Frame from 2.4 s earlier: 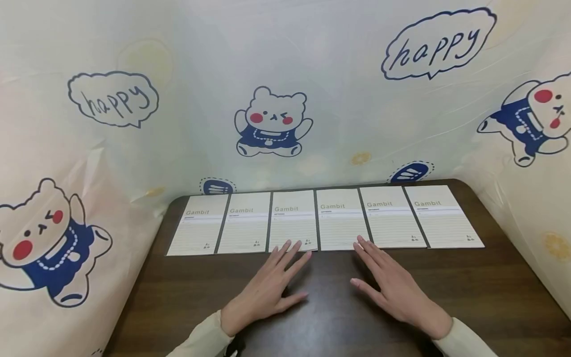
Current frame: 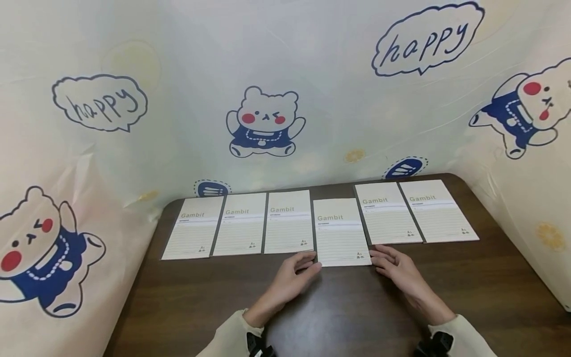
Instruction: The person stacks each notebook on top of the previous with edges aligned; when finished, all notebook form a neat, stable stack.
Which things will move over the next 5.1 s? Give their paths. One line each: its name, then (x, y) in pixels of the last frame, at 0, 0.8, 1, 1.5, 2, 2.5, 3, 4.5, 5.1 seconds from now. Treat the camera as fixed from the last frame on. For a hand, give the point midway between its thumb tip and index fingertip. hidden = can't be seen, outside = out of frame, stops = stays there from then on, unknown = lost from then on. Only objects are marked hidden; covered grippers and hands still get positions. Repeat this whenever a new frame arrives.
white Gambit notebook: (341, 231) (343, 233) (339, 231) (314, 224) (294, 222) (287, 220) stops
left hand: (310, 259) (310, 257) (306, 255) (281, 249) (262, 247) (258, 246) (258, 247) (366, 256) (368, 260)
right hand: (366, 251) (364, 256) (361, 253) (334, 246) (312, 242) (303, 242) (303, 241) (395, 249) (393, 251)

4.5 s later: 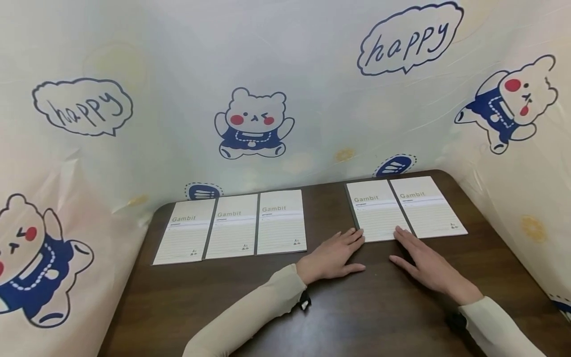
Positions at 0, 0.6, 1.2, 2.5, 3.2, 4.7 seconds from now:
white Gambit notebook: (377, 209) (376, 211) (371, 219) (371, 224) (367, 223) (288, 219)
left hand: (358, 253) (360, 257) (356, 257) (340, 238) (337, 240) (258, 239)
right hand: (385, 245) (384, 248) (383, 249) (392, 244) (386, 243) (305, 231)

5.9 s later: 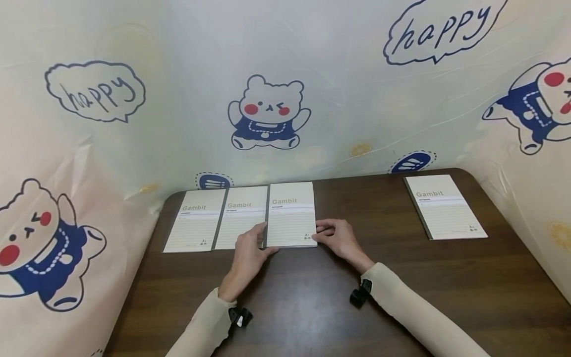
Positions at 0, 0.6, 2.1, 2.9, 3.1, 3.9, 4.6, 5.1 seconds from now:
white Gambit notebook: (444, 205) (444, 205) (444, 205) (444, 207) (438, 211) (426, 220) (428, 225) (426, 230)
left hand: (264, 236) (265, 237) (415, 257) (436, 255) (430, 261) (419, 255) (412, 238) (394, 241)
right hand: (306, 231) (311, 231) (454, 232) (451, 239) (447, 244) (449, 242) (451, 248) (447, 253)

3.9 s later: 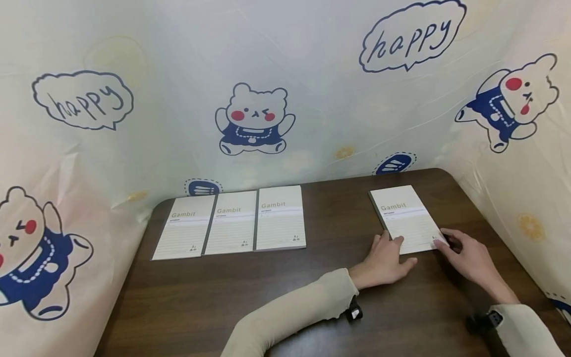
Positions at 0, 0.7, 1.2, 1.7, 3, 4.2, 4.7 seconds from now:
white Gambit notebook: (407, 217) (410, 222) (408, 226) (404, 227) (334, 218) (278, 214) (278, 216)
left hand: (402, 251) (395, 235) (379, 239) (372, 237) (300, 232) (246, 230) (246, 231)
right hand: (430, 237) (432, 243) (429, 248) (422, 247) (350, 231) (293, 225) (292, 226)

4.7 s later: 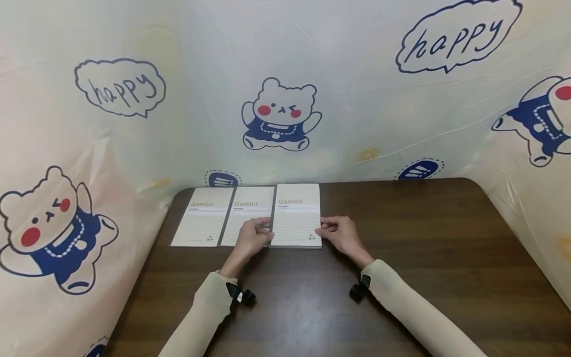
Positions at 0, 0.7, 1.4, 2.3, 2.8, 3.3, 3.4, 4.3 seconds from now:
white Gambit notebook: (248, 214) (248, 214) (248, 215) (246, 223) (244, 230) stops
left hand: (263, 227) (246, 227) (231, 246) (228, 258) (227, 265) (204, 251) stops
right hand: (310, 226) (290, 222) (240, 260) (236, 275) (235, 285) (245, 279) (250, 274) (262, 260)

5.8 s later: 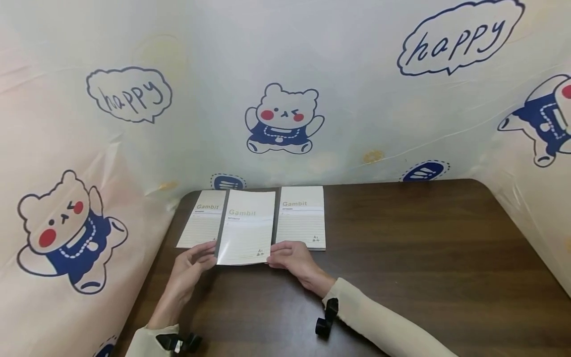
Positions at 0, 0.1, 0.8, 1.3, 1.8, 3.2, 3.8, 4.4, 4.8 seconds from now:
white Gambit notebook: (245, 227) (250, 225) (289, 218) (300, 214) stops
left hand: (207, 252) (213, 249) (253, 238) (266, 234) (266, 235) (205, 232) (182, 243) (183, 245) (189, 248)
right hand: (260, 256) (265, 253) (303, 245) (316, 240) (316, 239) (281, 242) (230, 263) (208, 260) (218, 264)

